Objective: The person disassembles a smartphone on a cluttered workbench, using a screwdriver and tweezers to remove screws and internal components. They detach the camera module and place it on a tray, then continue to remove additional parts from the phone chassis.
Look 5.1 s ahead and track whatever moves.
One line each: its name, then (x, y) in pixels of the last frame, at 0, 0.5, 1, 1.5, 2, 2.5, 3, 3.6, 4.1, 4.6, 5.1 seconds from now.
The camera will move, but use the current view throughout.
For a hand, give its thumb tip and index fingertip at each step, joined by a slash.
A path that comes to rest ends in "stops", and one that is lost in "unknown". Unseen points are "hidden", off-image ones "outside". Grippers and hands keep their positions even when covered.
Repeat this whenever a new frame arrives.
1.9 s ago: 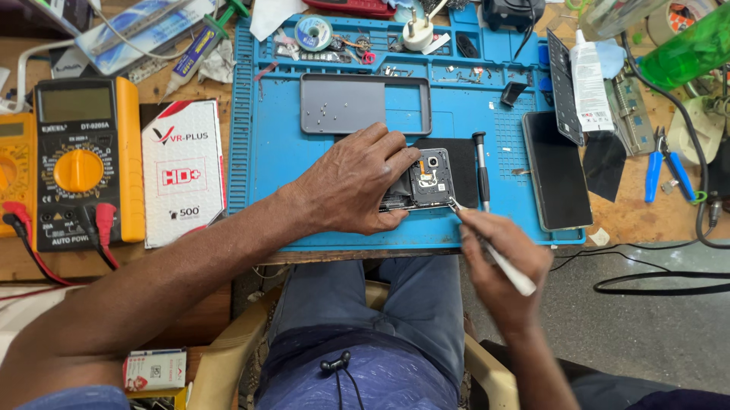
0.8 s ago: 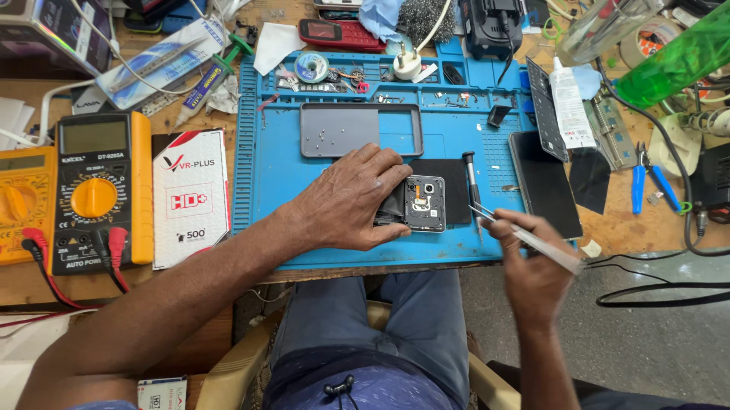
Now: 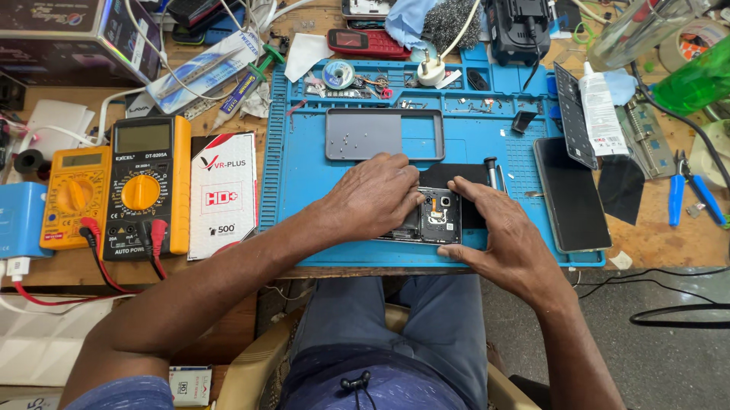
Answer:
opened smartphone chassis: (406, 223) (405, 219) (401, 216) (400, 209) (401, 206) (400, 201) (398, 197) stops
black and silver precision screwdriver: (493, 177) (493, 177) (493, 177) (497, 195) (490, 192) (510, 207) (493, 209) (479, 211) (482, 209) (486, 210) (486, 203)
left hand: (423, 199)/(406, 193) (424, 188)/(409, 188) (425, 211)/(426, 179) (425, 236)/(428, 180) (425, 237)/(428, 179) (425, 231)/(426, 174) (424, 225)/(422, 171) stops
right hand: (438, 260)/(456, 180) (435, 259)/(453, 180) (481, 221)/(496, 176) (496, 216)/(503, 193) (484, 206)/(496, 183) (505, 207)/(539, 173) (485, 206)/(529, 163) (474, 204)/(499, 161) (477, 205)/(503, 159) (475, 210)/(515, 151) (474, 207)/(529, 142)

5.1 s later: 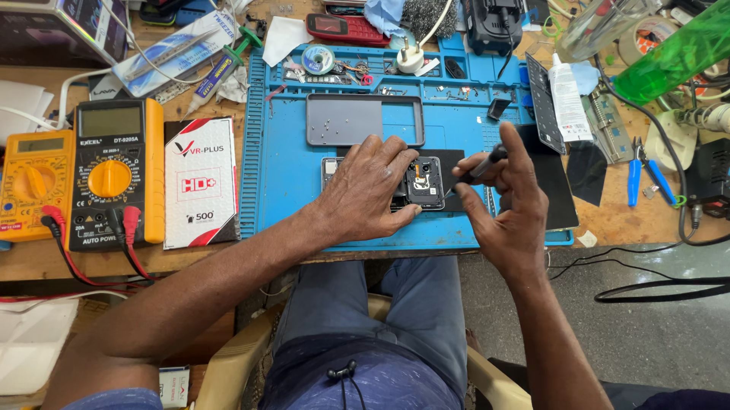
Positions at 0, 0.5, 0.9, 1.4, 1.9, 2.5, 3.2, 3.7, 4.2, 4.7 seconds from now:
black and silver precision screwdriver: (476, 173) (481, 181) (482, 182) (484, 179) (477, 180) (484, 181) (484, 178) (478, 178) (481, 182) (540, 168)
left hand: (414, 216)/(410, 157) (412, 214)/(412, 155) (414, 215)/(412, 155) (412, 215)/(408, 158) (413, 216)/(409, 155) (414, 216)/(411, 156) (415, 214)/(410, 154) (415, 213)/(409, 155) (416, 212)/(409, 154) (413, 198)/(404, 133)
right hand: (458, 192)/(509, 125) (463, 194)/(511, 131) (468, 192)/(510, 131) (469, 191)/(512, 131) (460, 191)/(496, 134) (470, 192)/(519, 136) (467, 192)/(514, 133) (463, 191)/(493, 142) (467, 193)/(514, 137) (523, 180)/(617, 146)

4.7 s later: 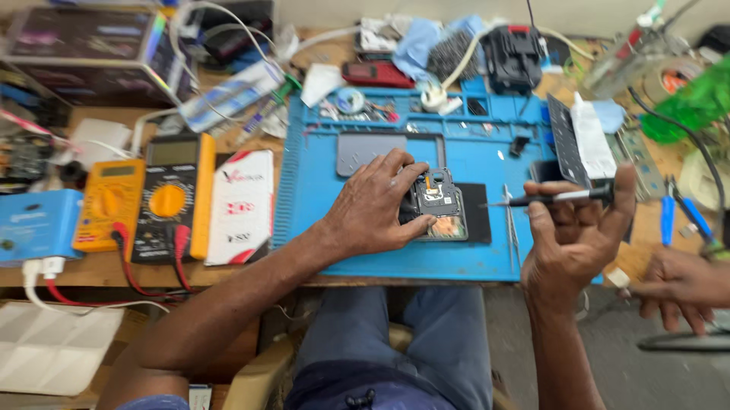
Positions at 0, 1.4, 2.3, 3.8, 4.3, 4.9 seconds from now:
black and silver precision screwdriver: (550, 198) (529, 208) (484, 189) (386, 115) (376, 120) hidden
black motherboard and camera cover with film flap: (435, 194) (380, 156) (360, 115) (366, 155) (365, 159) (369, 164)
left hand: (429, 223)/(422, 166) (356, 161)/(364, 151) (350, 142)/(349, 126) (356, 136)/(352, 151) (359, 139)/(354, 153) (362, 142)/(357, 154)
right hand: (534, 209)/(623, 177) (516, 213)/(589, 183) (484, 175)/(479, 145) (396, 139)/(370, 128) (387, 140)/(362, 131) (374, 137)/(379, 136)

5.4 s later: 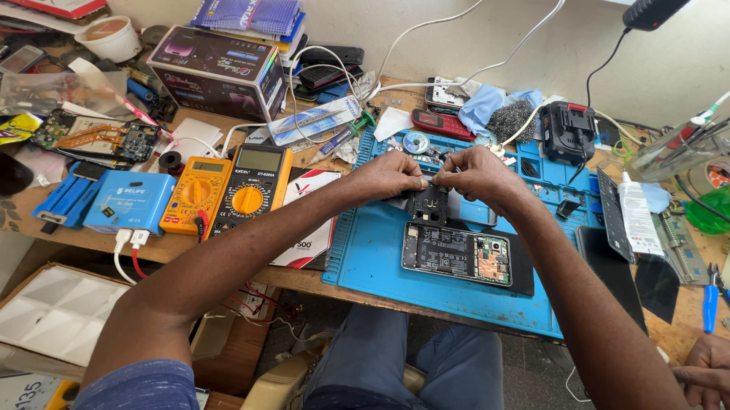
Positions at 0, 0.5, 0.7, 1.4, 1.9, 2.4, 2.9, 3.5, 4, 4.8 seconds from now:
black and silver precision screwdriver: hidden hidden hidden hidden (491, 216) (485, 213) (482, 216) (515, 212) (521, 202) (534, 209)
black motherboard and camera cover with film flap: (428, 204) (427, 203) (428, 204) (431, 199) (438, 200) (440, 198) (448, 197) (474, 179) (494, 177) (508, 180)
left hand: (426, 184)/(419, 193) (427, 184)/(419, 193) (427, 186)/(419, 195) (425, 180)/(429, 186) (426, 180)/(434, 182) (428, 176)/(434, 178) (430, 181)/(436, 176) (425, 181)/(427, 177) (452, 162)/(454, 144) (470, 175)/(474, 163)
right hand: (437, 184)/(443, 188) (436, 184)/(446, 189) (436, 183)/(446, 186) (440, 177)/(441, 180) (445, 177)/(444, 179) (446, 176)/(443, 180) (448, 179)/(447, 182) (491, 163)/(487, 167) (508, 161)/(507, 158) (514, 171)/(511, 170)

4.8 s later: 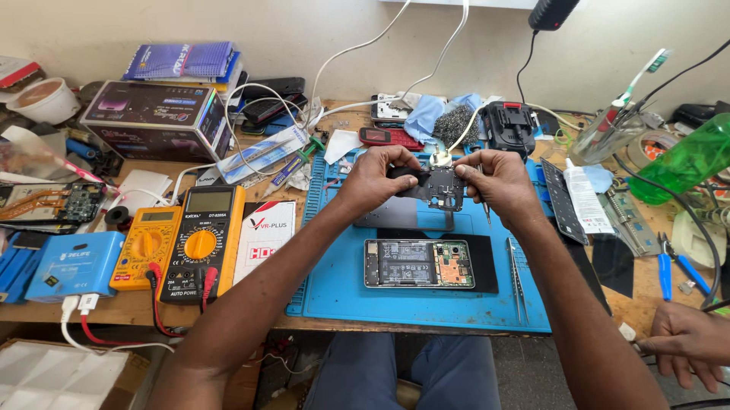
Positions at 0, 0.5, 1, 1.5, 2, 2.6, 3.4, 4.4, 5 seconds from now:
opened smartphone chassis: (419, 264) (419, 264) (426, 259) (435, 249) (448, 246) (437, 231) (436, 233) (438, 230) (430, 237)
black and silver precision screwdriver: (485, 203) (512, 229) (544, 260) (500, 232) (500, 228) stops
black motherboard and camera cover with film flap: (440, 188) (430, 206) (424, 194) stops
left hand: (417, 182)/(419, 170) (415, 185)/(414, 167) (423, 287)/(429, 230) (425, 275)/(429, 217) (451, 239)/(449, 203) (429, 219)/(438, 202) (426, 219)/(435, 205) (429, 216)/(436, 202) (401, 245)/(394, 197)
right hand: (458, 171)/(456, 170) (441, 186)/(445, 177) (535, 257)/(540, 220) (508, 243)/(509, 217) (487, 212)/(475, 200) (455, 248)/(459, 222) (455, 250)/(458, 226) (458, 240)/(459, 216) (461, 277)/(464, 210)

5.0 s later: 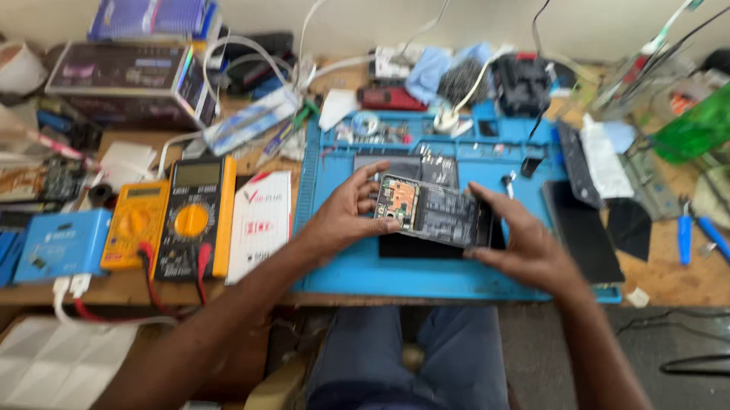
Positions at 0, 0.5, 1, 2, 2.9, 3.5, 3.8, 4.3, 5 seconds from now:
opened smartphone chassis: (433, 212) (435, 219) (435, 225) (431, 222) (430, 214) (432, 225) stops
black and silver precision screwdriver: (510, 189) (510, 189) (528, 193) (505, 175) (504, 171) (498, 181) (493, 182) (501, 172) (496, 180)
left hand: (400, 224)/(393, 166) (394, 252)/(390, 189) (453, 255)/(466, 211) (453, 251)/(460, 211) (454, 245)/(461, 215) (491, 203)/(487, 185) (498, 203)/(484, 188) (489, 202)/(494, 177) (459, 226)/(458, 202)
right hand: (466, 256)/(473, 182) (538, 207)/(541, 198) (525, 188)/(531, 190) (492, 185)/(530, 144) (506, 171)/(519, 132) (500, 180)/(511, 141) (490, 183)/(504, 141) (490, 185)/(508, 141) (496, 193)/(513, 146)

